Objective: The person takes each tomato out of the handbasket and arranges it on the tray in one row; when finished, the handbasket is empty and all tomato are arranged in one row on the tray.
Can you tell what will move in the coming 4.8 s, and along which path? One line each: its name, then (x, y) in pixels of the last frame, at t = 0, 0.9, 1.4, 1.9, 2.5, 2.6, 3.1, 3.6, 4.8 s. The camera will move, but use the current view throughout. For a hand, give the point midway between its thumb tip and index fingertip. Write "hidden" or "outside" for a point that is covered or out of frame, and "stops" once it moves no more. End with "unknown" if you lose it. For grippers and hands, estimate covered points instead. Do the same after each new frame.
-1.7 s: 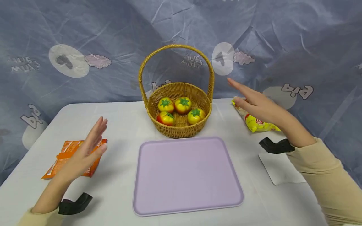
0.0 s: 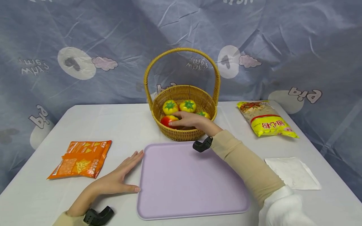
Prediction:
yellow-red tomato: (169, 121) (167, 122) (155, 151) stops
yellow-red tomato: (204, 116) (204, 116) (204, 116) (204, 116) (204, 116) (204, 116) (204, 116) (204, 116) (198, 121)
right hand: (174, 119) (173, 121) (160, 151) (159, 153) (159, 152) (159, 152) (173, 129) (208, 101) (197, 123)

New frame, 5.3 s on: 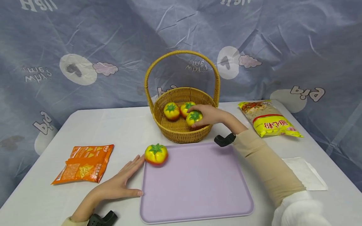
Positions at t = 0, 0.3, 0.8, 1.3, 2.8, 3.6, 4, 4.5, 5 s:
yellow-red tomato: (195, 119) (196, 112) (192, 138) (186, 153) stops
right hand: (194, 120) (194, 111) (190, 137) (184, 153) (196, 130) (198, 96) (192, 102) (190, 109) (190, 104)

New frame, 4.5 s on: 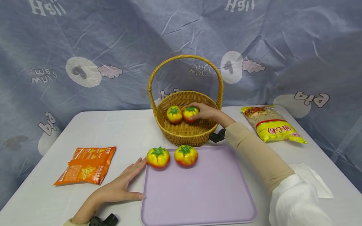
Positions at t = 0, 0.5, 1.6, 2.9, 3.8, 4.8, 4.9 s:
yellow-red tomato: (191, 114) (192, 109) (214, 144) (212, 155) stops
right hand: (192, 113) (193, 107) (216, 142) (213, 151) (187, 93) (176, 110) (175, 110)

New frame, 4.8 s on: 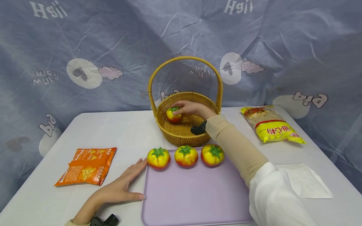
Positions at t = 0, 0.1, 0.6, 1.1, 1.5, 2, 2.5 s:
yellow-red tomato: (174, 115) (174, 114) (173, 110) (209, 108) (234, 136) (235, 150) (229, 152)
right hand: (176, 111) (175, 110) (174, 106) (213, 105) (239, 133) (240, 148) (234, 151)

